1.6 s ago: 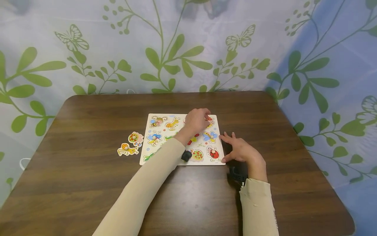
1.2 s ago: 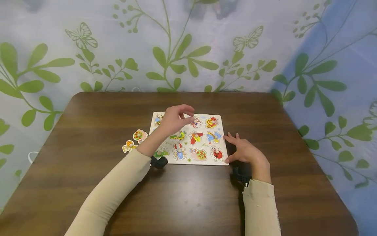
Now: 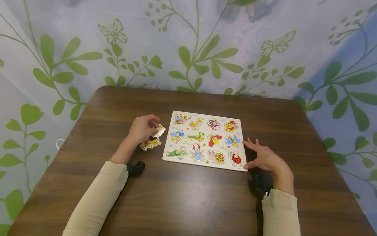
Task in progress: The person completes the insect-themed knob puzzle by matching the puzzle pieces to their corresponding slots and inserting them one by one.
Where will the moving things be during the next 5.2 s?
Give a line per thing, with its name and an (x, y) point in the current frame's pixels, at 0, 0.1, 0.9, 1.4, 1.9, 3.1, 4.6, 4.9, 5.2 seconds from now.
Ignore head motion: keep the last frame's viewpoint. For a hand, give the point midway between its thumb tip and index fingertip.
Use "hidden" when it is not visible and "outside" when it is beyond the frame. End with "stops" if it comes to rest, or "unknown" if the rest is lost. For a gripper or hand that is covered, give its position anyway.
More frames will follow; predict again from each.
snail puzzle piece: (158, 130) (159, 131) (159, 130) (160, 130) (169, 128) (219, 152) (219, 157) stops
left hand: (160, 126) (160, 125) (163, 126) (162, 125) (172, 123) (225, 147) (223, 156) (224, 157) (205, 143)

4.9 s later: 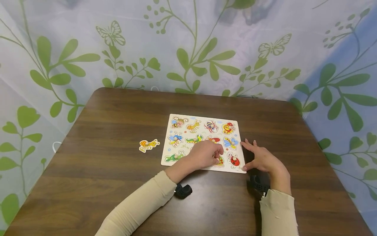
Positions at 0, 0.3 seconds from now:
left hand: (222, 158) (203, 144)

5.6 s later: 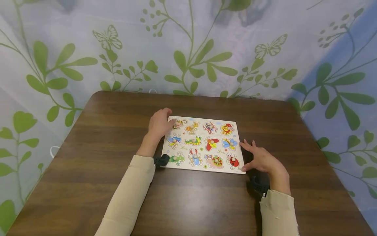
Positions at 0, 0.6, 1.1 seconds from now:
left hand: (176, 117) (177, 131) (173, 127)
right hand: (243, 156) (238, 152) (235, 147)

